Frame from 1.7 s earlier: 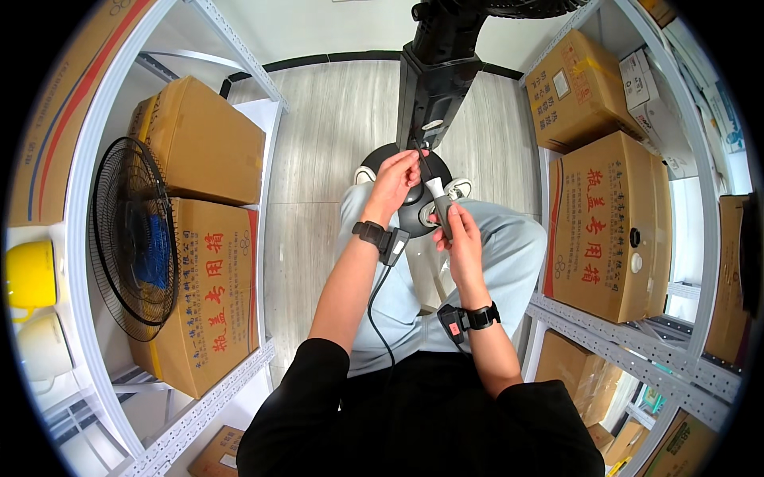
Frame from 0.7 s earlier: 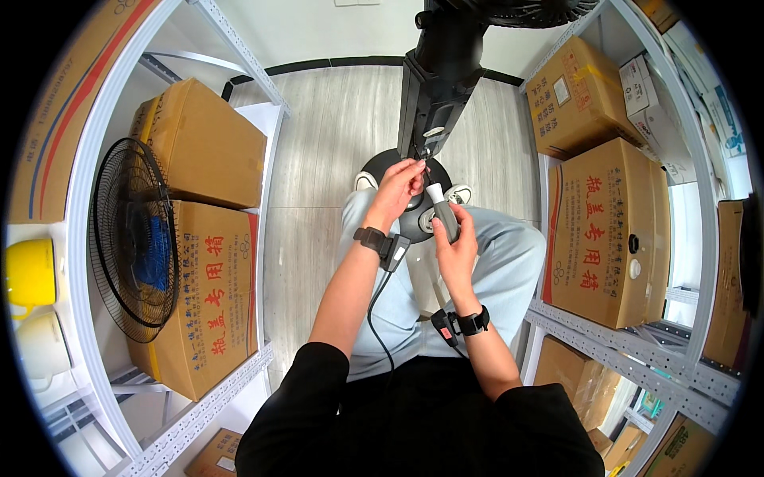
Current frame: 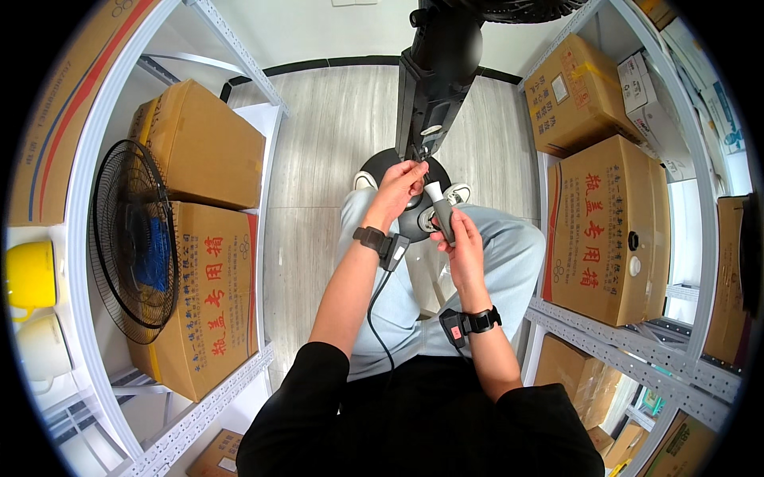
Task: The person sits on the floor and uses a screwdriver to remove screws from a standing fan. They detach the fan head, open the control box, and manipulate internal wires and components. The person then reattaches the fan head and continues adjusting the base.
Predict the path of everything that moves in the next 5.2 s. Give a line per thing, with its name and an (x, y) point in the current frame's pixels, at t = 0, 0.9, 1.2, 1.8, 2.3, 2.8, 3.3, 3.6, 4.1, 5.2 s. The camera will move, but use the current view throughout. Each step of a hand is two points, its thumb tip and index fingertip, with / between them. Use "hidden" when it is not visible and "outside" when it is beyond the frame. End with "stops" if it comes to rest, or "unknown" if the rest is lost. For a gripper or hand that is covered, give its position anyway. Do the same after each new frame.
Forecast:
screwdriver with gray and white handle: (436, 194) (435, 196) (437, 196) (439, 198) (443, 219) (471, 190) (474, 178) (477, 176) (469, 179) (469, 179)
left hand: (420, 163)/(430, 169) (422, 163)/(425, 173) (421, 163)/(428, 172) (415, 168)/(432, 162) (406, 154)/(420, 158) (409, 161)/(417, 161) (413, 167)/(420, 160) (413, 168)/(420, 162) (413, 168)/(421, 161) (462, 178)/(463, 186)
right hand: (458, 214)/(444, 209) (450, 217)/(447, 206) (450, 218)/(447, 207) (451, 219)/(446, 206) (456, 237)/(452, 223) (478, 210)/(477, 198) (478, 198)/(482, 184) (481, 197)/(489, 178) (474, 198)/(476, 184) (480, 195)/(478, 193)

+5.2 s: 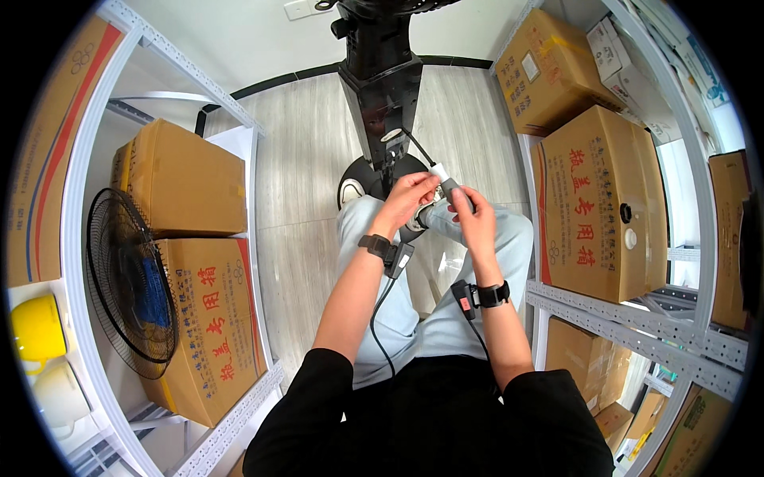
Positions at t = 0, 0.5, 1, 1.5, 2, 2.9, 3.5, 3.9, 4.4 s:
right hand: (456, 191)/(455, 189) (453, 200)/(455, 189) (475, 197)/(460, 190) (457, 204)/(455, 200) (466, 201)/(453, 201) (472, 202)/(458, 201) (453, 210)/(451, 206) (458, 205)/(456, 199) (465, 199)/(461, 193)

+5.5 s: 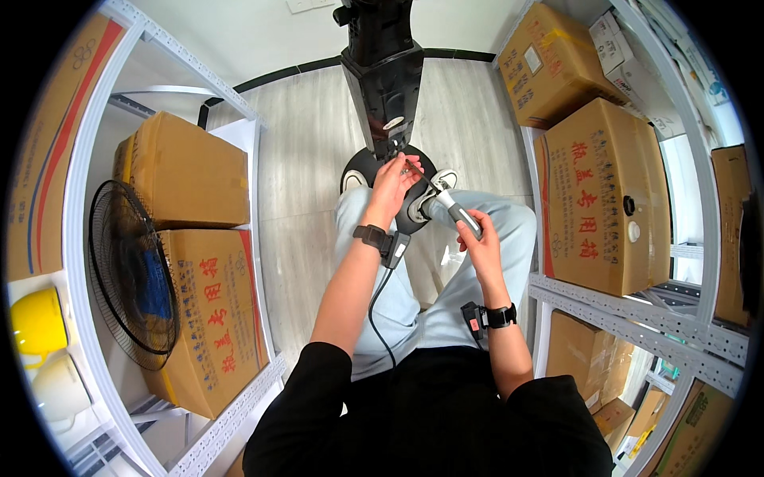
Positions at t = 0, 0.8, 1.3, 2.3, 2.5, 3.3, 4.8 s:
screwdriver with gray and white handle: (448, 202) (418, 198) (407, 195) stops
left hand: (400, 153)/(414, 157) (378, 167)/(381, 163) (381, 167)/(384, 162) (388, 167)/(391, 166) stops
right hand: (458, 223)/(464, 213) (428, 214)/(433, 208) (423, 208)/(414, 213) (413, 215)/(419, 208) (410, 215)/(408, 213) (414, 216)/(406, 215) (413, 213)/(413, 209)

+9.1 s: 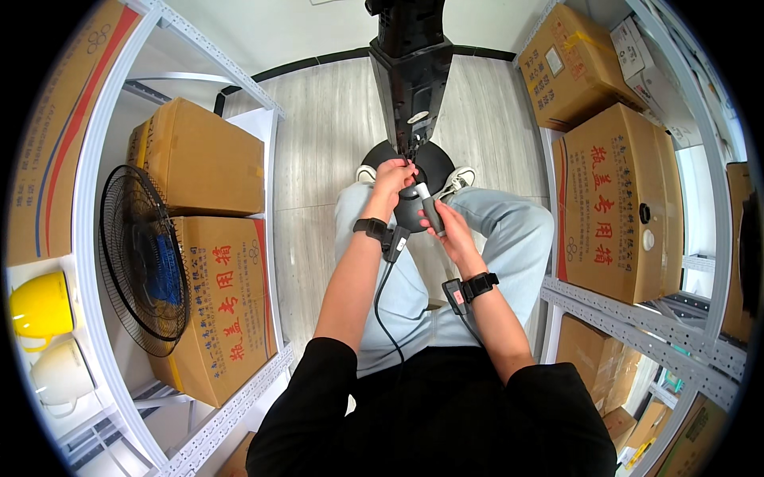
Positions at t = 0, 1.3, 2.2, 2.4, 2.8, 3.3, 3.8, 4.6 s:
screwdriver with gray and white handle: (424, 192) (426, 194) (426, 193) (426, 193) (427, 193) (425, 193) (424, 194) (442, 211)
right hand: (439, 201)/(427, 205) (436, 204)/(429, 201) (436, 206)/(432, 203) (441, 208)/(432, 210) (444, 206)/(435, 205) (441, 208)/(432, 206) (440, 205)/(430, 203) (455, 219)/(448, 213)

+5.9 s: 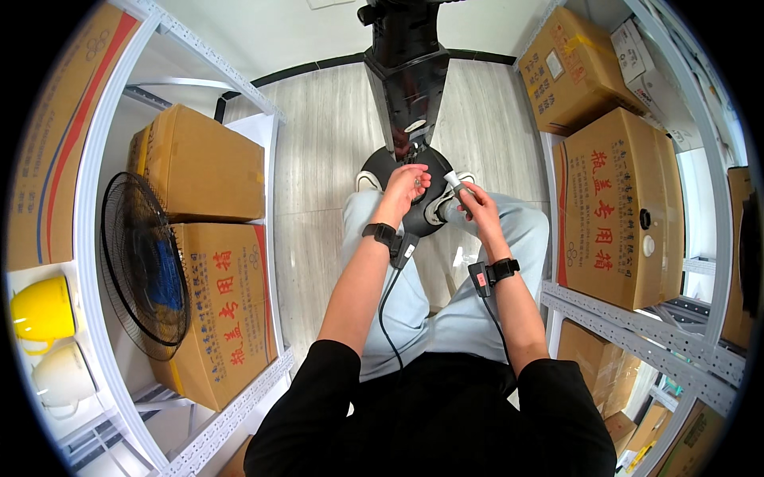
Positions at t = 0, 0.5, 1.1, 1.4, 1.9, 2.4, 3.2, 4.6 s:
left hand: (420, 171)/(425, 167) (442, 166)/(446, 173) stops
right hand: (462, 192)/(458, 185) (451, 197)/(458, 184) (471, 200)/(456, 204) (474, 201)/(460, 203) (471, 206)/(461, 205) (475, 200)/(464, 200) (468, 198)/(455, 197) (474, 195)/(456, 195)

